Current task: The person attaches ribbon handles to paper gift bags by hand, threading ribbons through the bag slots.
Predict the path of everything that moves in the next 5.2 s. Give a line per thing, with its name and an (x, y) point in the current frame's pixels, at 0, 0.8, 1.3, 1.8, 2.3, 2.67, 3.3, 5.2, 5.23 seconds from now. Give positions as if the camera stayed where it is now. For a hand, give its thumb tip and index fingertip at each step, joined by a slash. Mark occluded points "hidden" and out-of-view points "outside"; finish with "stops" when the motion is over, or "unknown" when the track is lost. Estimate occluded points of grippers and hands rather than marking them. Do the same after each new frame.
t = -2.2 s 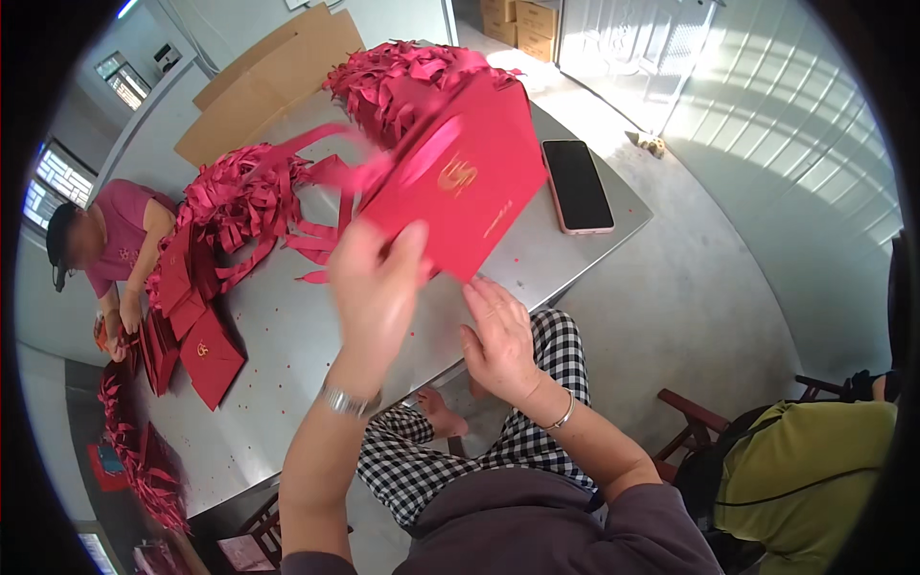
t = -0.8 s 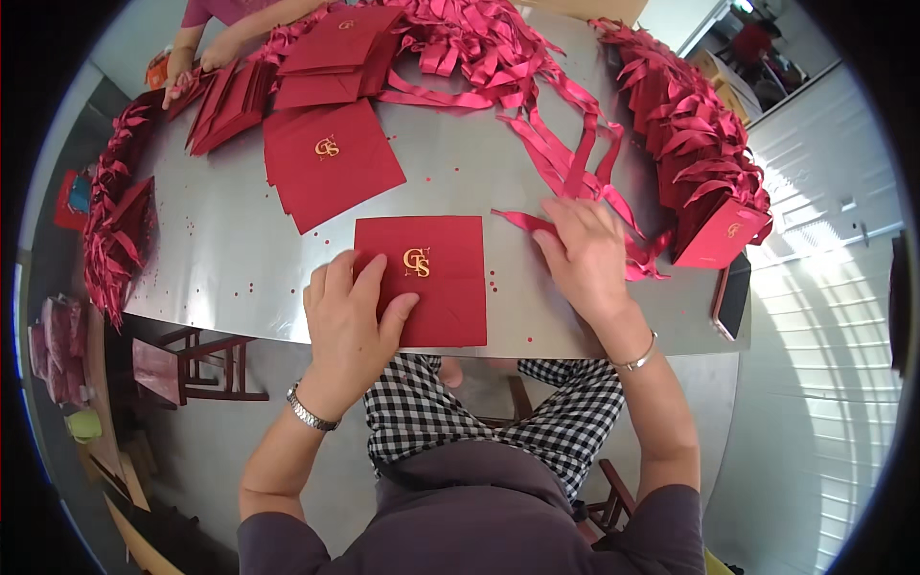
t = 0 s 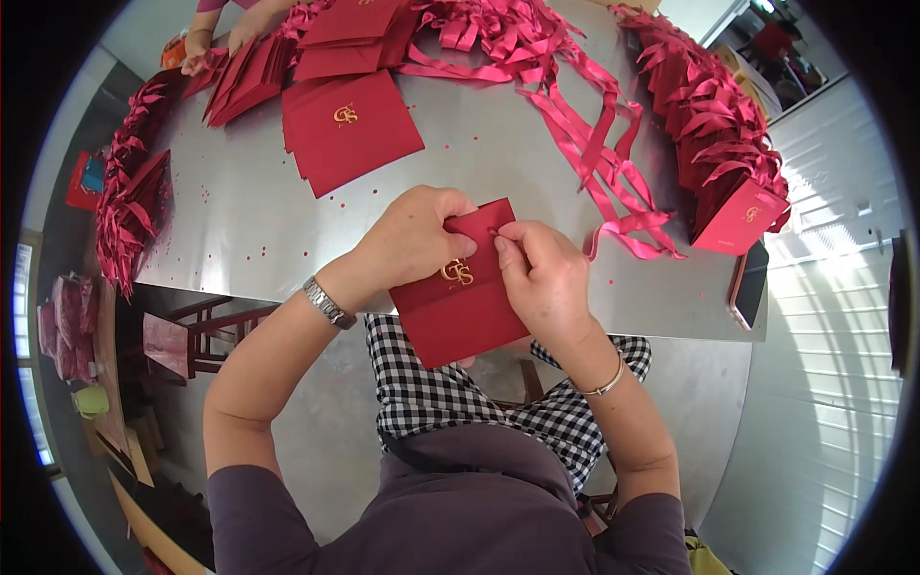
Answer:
red paper bag with gold logo: (463, 287) (453, 294) (457, 299) (462, 303) (462, 303) (462, 307) (464, 305) (480, 276) (478, 276)
pink satin ribbon: (604, 234) (585, 237) (592, 233) (600, 232) (597, 236) (583, 247) (548, 261) (525, 234) (522, 233)
left hand: (466, 249)/(468, 227) (474, 251)/(472, 241) (473, 244)/(477, 231) (471, 239)/(478, 217) (479, 234)/(489, 232) (453, 232)/(460, 231) (402, 208)/(400, 207) (431, 236)/(422, 229) (432, 236)/(423, 230)
right hand: (500, 239)/(508, 237) (489, 248)/(488, 243) (491, 234)/(497, 227) (490, 226)/(501, 213) (493, 252)/(511, 230) (483, 262)/(495, 215) (476, 266)/(489, 234) (586, 322)/(594, 311) (571, 318)/(577, 311)

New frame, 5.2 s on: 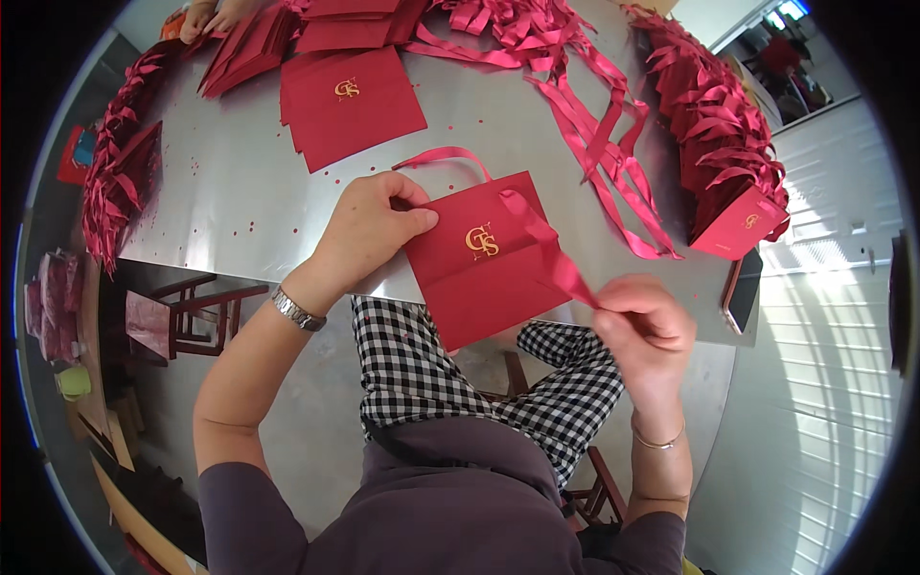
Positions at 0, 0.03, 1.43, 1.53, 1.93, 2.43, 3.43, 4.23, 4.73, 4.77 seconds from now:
red paper bag with gold logo: (486, 260) (485, 259) (502, 278) (502, 276) (502, 276) (501, 277) (505, 271) (515, 265) stops
pink satin ribbon: (529, 220) (526, 219) (533, 220) (534, 219) (529, 214) (527, 214) (529, 204) (537, 199) (534, 203) (527, 198)
left hand: (428, 218)/(418, 210) (429, 218)/(420, 211) (449, 253)/(456, 239) (448, 253)/(455, 240) (449, 252)/(455, 238) (450, 253)/(452, 239) (449, 247)/(458, 230) (457, 237)/(454, 224) stops
right hand: (588, 315)/(597, 304) (573, 310)/(580, 303) (486, 252)/(487, 243) (479, 253)/(484, 245) (468, 243)/(475, 240) (474, 252)/(478, 248) (476, 233)/(481, 236) (478, 236)/(486, 217) (473, 236)/(476, 226) (473, 234)/(476, 227)

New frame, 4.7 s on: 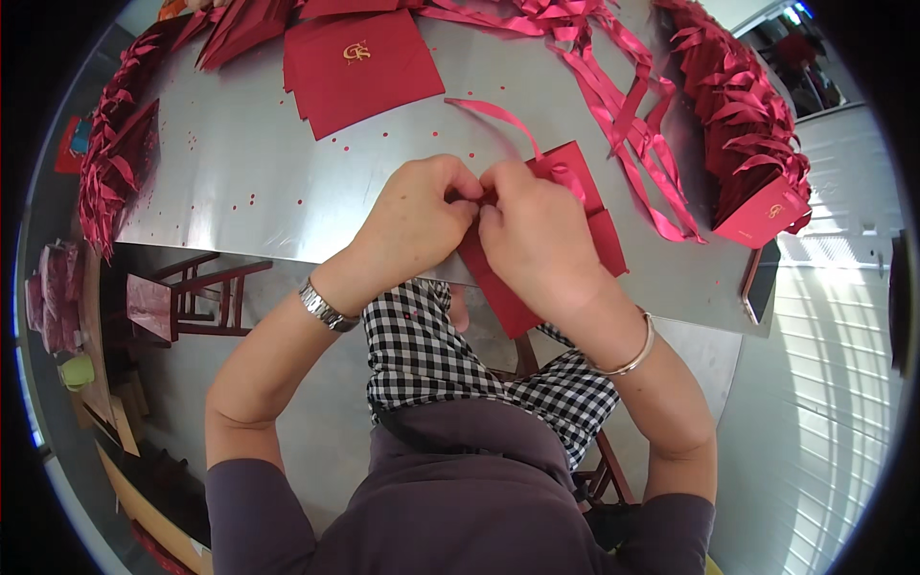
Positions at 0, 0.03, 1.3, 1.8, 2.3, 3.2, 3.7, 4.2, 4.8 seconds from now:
red paper bag with gold logo: (536, 240) (535, 240) (561, 236) (548, 244) (547, 246) (546, 244) (529, 247) (548, 196) (513, 211)
pink satin ribbon: (561, 174) (554, 168) (561, 186) (514, 201) (510, 199) (516, 200) (479, 215) (462, 102) (439, 101)
pink satin ribbon: hidden hidden hidden hidden hidden hidden (671, 119) (716, 191) (664, 247)
left hand: (469, 208)/(468, 199) (469, 207)/(469, 199) (479, 202)/(483, 197) (419, 124)/(421, 119) (412, 110)/(411, 107) (529, 169)/(542, 143) (516, 180)/(531, 158) (444, 217)/(473, 210) (498, 164)/(487, 130)
right hand: (494, 206)/(497, 196) (495, 205)/(497, 197) (501, 279)/(509, 217) (536, 296)/(609, 221) (537, 299)/(577, 238) (594, 229)/(603, 205) (666, 129)/(661, 130) (757, 176)/(745, 166) (551, 198)/(557, 194)

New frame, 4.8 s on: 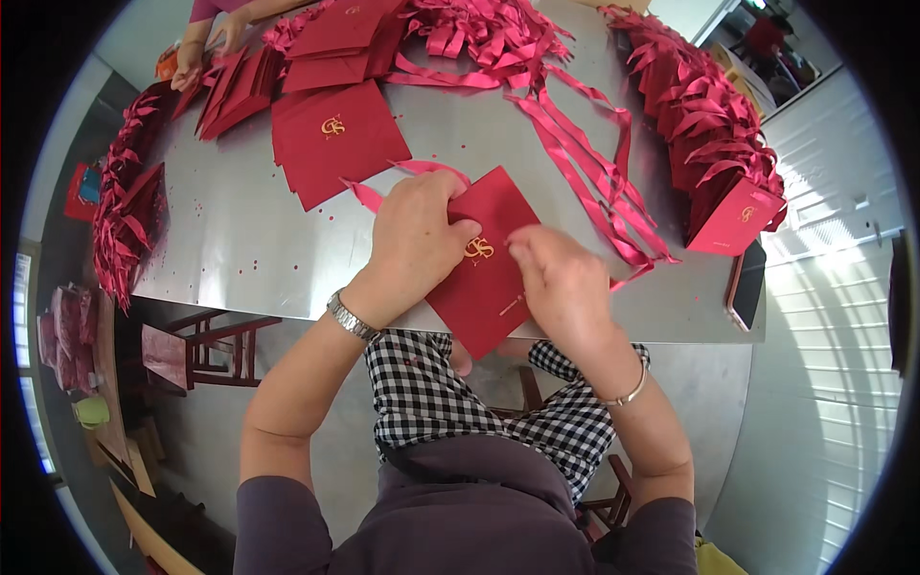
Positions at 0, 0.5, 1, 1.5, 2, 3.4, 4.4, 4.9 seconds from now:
red paper bag with gold logo: (486, 262) (491, 276) (493, 281) (491, 281) (491, 285) (495, 297) (494, 293) (455, 286)
pink satin ribbon: (410, 170) (427, 174) (426, 179) (426, 179) (424, 179) (426, 163) (422, 208) (404, 209)
pink satin ribbon: (627, 276) (612, 273) (610, 264) (609, 264) (604, 257) (585, 265) (549, 251) (580, 264)
left hand: (468, 221)/(455, 191) (476, 229)/(485, 214) (475, 232)/(482, 212) (480, 230)/(482, 216) (478, 233)/(481, 217) (458, 209)/(455, 205) (424, 281)/(418, 259) (399, 266)/(392, 251)
right hand: (515, 247)/(520, 242) (505, 225)/(512, 226) (502, 225)/(515, 230) (497, 219)/(515, 225) (499, 227)/(506, 223) (494, 250)/(518, 213) (622, 224)/(610, 203) (643, 294)/(645, 281)

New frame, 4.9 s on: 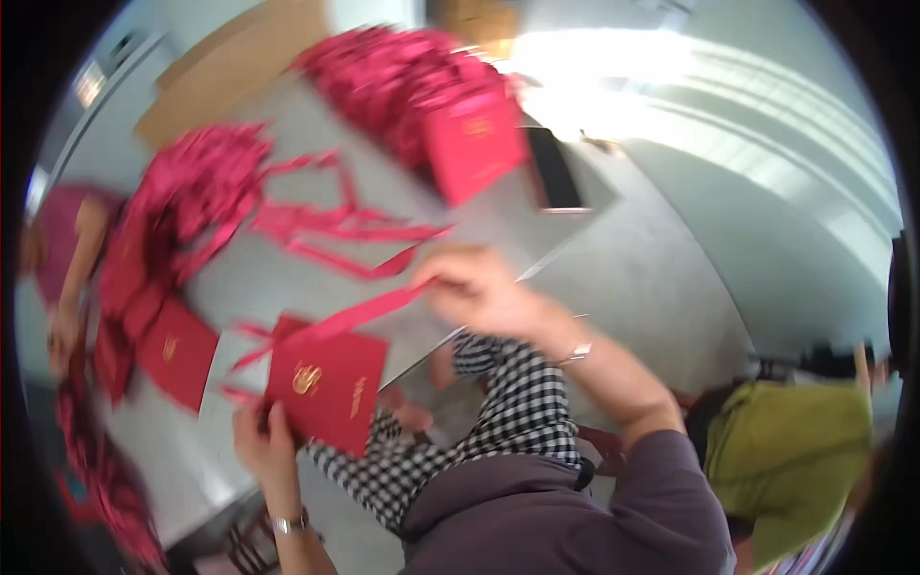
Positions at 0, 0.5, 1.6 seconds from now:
red paper bag with gold logo: (325, 385) (300, 371) (321, 334)
pink satin ribbon: (356, 315) (326, 305) (336, 299)
left hand: (276, 402)/(265, 396) (247, 398)/(236, 387) (260, 391)/(253, 380)
right hand: (435, 286)/(421, 278) (359, 291)/(371, 284) (372, 302)/(374, 299)

